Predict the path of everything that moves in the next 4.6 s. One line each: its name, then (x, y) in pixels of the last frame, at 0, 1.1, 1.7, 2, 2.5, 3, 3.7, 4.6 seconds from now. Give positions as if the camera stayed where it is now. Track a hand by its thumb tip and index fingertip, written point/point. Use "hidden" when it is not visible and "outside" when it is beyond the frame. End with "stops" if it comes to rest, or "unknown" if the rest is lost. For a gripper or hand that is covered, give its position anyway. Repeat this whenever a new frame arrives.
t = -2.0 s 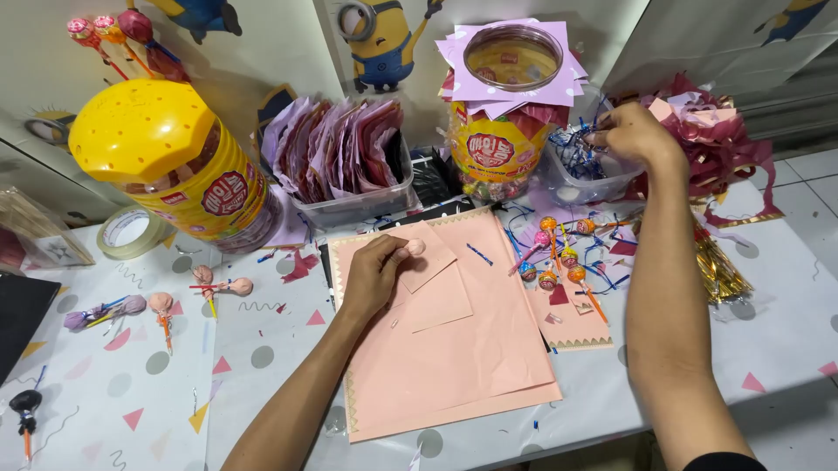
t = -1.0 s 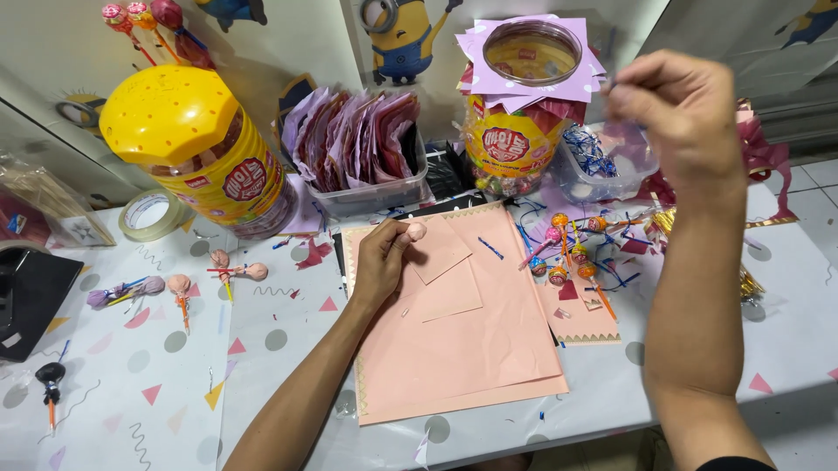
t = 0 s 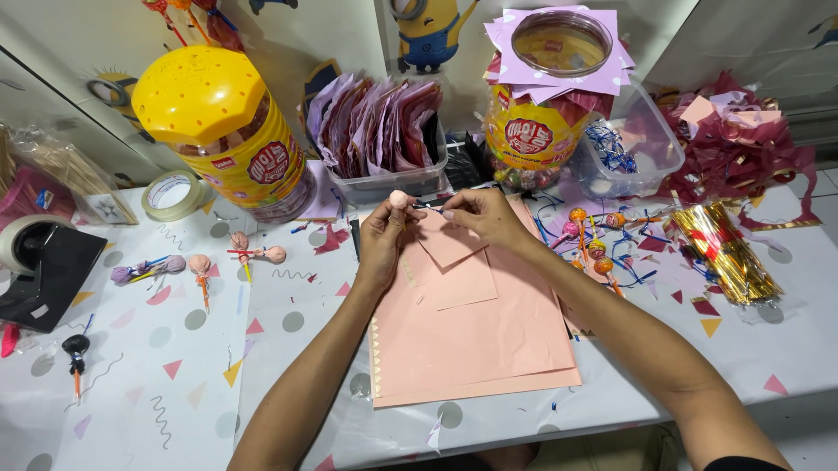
pink paper-wrapped lollipop with yellow stick: (398, 200) (393, 197) (415, 206) (415, 207) (413, 207) (423, 212) (430, 225) (444, 233)
blue twist tie: (429, 207) (436, 213) (431, 221) (436, 226) (445, 217) (451, 222) (447, 222) (455, 220)
left hand: (397, 202)/(415, 205) (392, 202)/(406, 206) (414, 209)/(425, 215) (412, 212)/(424, 217) (412, 211)/(424, 218) (421, 215)/(435, 223) (431, 227)/(442, 234) (442, 237)/(448, 246)
right hand: (446, 215)/(442, 209) (461, 223)/(453, 206) (435, 222)/(436, 219) (441, 217)/(438, 218) (453, 205)/(450, 207) (446, 207)/(443, 212) (453, 196)/(448, 198) (455, 192)/(458, 208)

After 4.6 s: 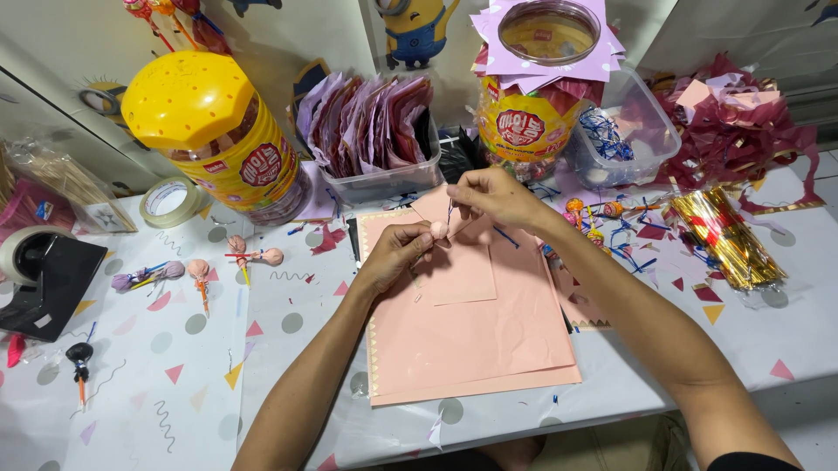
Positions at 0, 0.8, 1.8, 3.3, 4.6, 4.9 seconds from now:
pink paper-wrapped lollipop with yellow stick: (439, 230) (442, 234) (438, 227) (425, 213) (417, 209) (419, 208)
blue twist tie: (449, 217) (451, 220) (449, 221) (435, 214) (437, 236) (431, 231)
left hand: (436, 235)/(443, 243) (440, 238)/(446, 249) (433, 231)/(443, 241) (420, 219)/(433, 224) (417, 210)/(431, 218) (415, 213)/(427, 217)
right hand: (448, 188)/(452, 204) (449, 204)/(439, 197) (446, 206)/(443, 214) (442, 203)/(441, 207) (439, 215)/(438, 214) (432, 223)/(431, 221)

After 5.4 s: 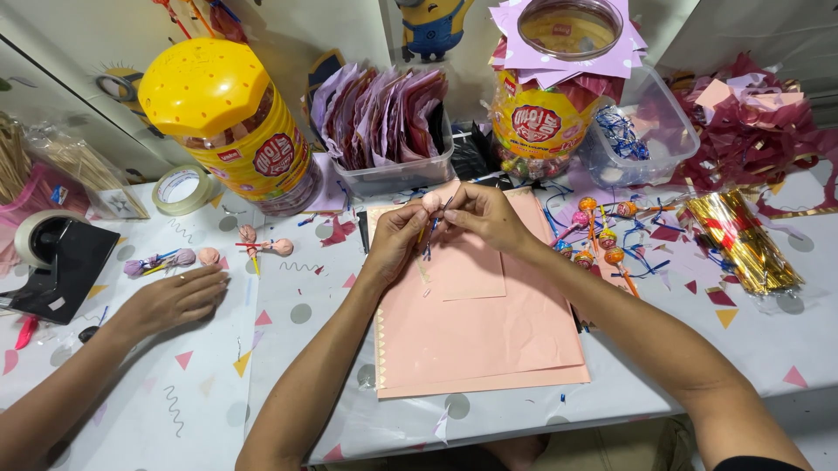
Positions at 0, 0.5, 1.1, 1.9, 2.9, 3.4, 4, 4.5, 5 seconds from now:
pink paper-wrapped lollipop with yellow stick: (431, 203) (400, 187) (392, 184) (413, 192) (417, 198) (416, 199) (419, 198) (418, 195) (410, 190)
blue twist tie: (432, 232) (431, 221) (416, 221) (429, 230) (426, 234) (427, 233) (430, 232) (429, 233) (420, 225)
left hand: (427, 211)/(435, 216) (398, 199)/(411, 196) (392, 195)/(405, 189) (410, 204)/(422, 197) (414, 209)/(426, 203) (413, 209)/(426, 202) (417, 209)/(429, 200) (415, 202)/(426, 206) (408, 199)/(421, 202)
right hand: (439, 220)/(440, 218) (452, 232)/(457, 235) (512, 190)/(520, 203) (730, 37)/(716, 57) (641, 110)/(648, 101) (752, 67)/(754, 68) (796, 63)/(773, 57) (505, 195)/(494, 181) (425, 227)/(420, 229)

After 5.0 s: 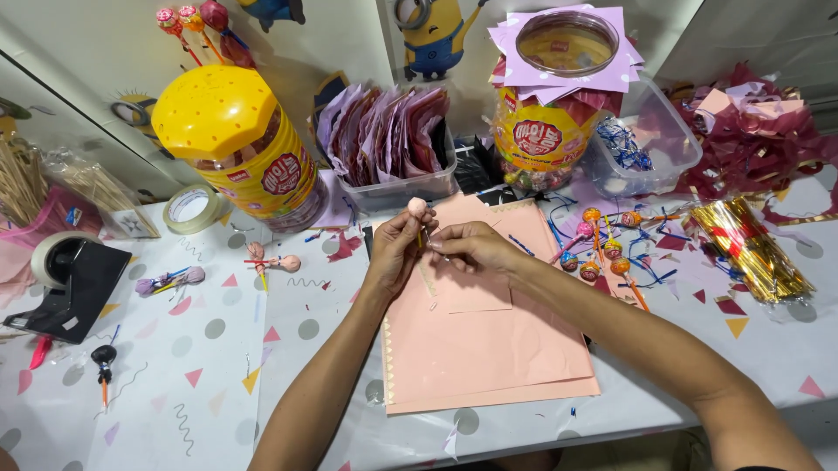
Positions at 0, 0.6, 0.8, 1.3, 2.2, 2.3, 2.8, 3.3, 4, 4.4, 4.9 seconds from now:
pink paper-wrapped lollipop with yellow stick: (416, 207) (446, 226) (449, 228) (449, 224) (456, 222) (454, 221) (450, 217) (452, 256) (456, 211) (424, 215) (430, 217)
blue twist tie: (427, 241) (442, 219) hidden hidden hidden hidden hidden hidden hidden hidden hidden
left hand: (415, 216)/(428, 219) (437, 229)/(432, 209) (441, 230)/(439, 219) (441, 228)/(439, 222) (447, 236)/(448, 228) (447, 235)/(448, 228) (459, 241)/(446, 216) (437, 227)/(447, 227) (463, 240)/(460, 234) (453, 236)/(443, 237) (456, 235)/(442, 218)
right hand: (432, 243)/(427, 245) (456, 226)/(451, 224) (453, 232)/(448, 230) (454, 235)/(447, 234) (449, 232)/(450, 240) (451, 233)/(450, 242) (465, 228)/(455, 230) (458, 246)/(453, 252) (462, 223)/(457, 227) (462, 238)/(444, 229) (462, 231)/(452, 225)

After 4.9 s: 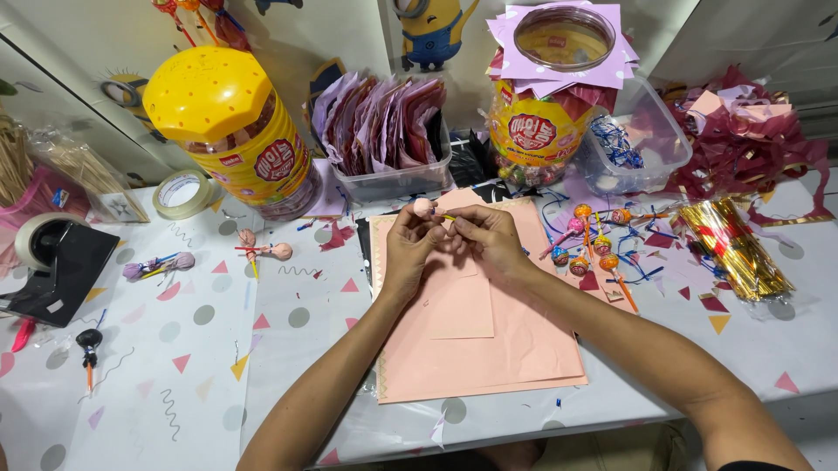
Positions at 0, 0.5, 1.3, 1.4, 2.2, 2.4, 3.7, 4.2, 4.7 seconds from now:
pink paper-wrapped lollipop with yellow stick: (423, 208) (416, 214) (366, 200) (326, 219) (260, 258) (262, 256) (201, 284) stops
pink paper square with gold zigzag edge: hidden hidden (436, 254) (436, 254) (436, 254) (436, 254) (441, 241) (440, 223) (439, 226)
pink paper-wrapped lollipop with red stick: (281, 251) (281, 251) (281, 251) (281, 251) (281, 251) (241, 245) (186, 280) stops
left hand: (448, 226)/(435, 210) (430, 215)/(440, 224) (371, 215)/(369, 198) (328, 234)/(324, 224) (257, 268)/(227, 249) (267, 255)/(256, 237) (424, 245)/(417, 224) (428, 238)/(418, 227) (434, 225)/(427, 226)
right hand: (454, 223)/(445, 217) (437, 242)/(434, 236) (440, 234)/(430, 226) (437, 236)/(427, 230) (431, 246)/(423, 242) (431, 247)/(423, 242) (442, 248)/(437, 217) (447, 234)/(450, 195) (454, 230)/(455, 225)

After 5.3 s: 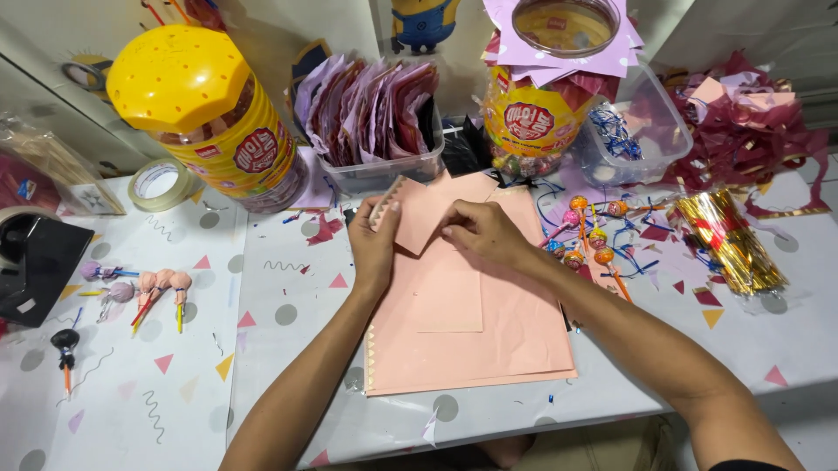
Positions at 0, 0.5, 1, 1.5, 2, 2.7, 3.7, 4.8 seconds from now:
orange lollipop: (577, 204) (584, 203) (565, 188) (498, 179) (498, 179) (498, 179) (498, 179) hidden
orange lollipop: (617, 208) hidden hidden hidden (626, 223) (464, 181) (464, 181) hidden
yellow lollipop: (597, 238) (597, 238) (597, 238) (597, 238) (597, 238) (591, 238) (444, 189) hidden
orange and red lollipop: (574, 259) (574, 259) (574, 259) (574, 259) (574, 259) (574, 259) (563, 253) (450, 179)
curved blue wire tie: hidden hidden (524, 201) (483, 215) stops
left hand: (395, 205)/(393, 203) (393, 203)/(391, 195) (388, 205)/(389, 192) (392, 207)/(395, 193) (394, 206)/(398, 194) (394, 205)/(398, 195) (393, 206)/(396, 193) (397, 202)/(387, 187)
right hand: (445, 230)/(442, 230) (595, 213)/(574, 207) (559, 197)/(557, 181) (593, 246)/(598, 212) (631, 231)/(614, 215) (600, 254)/(592, 246) (566, 250)/(561, 232) (447, 184)/(444, 172)

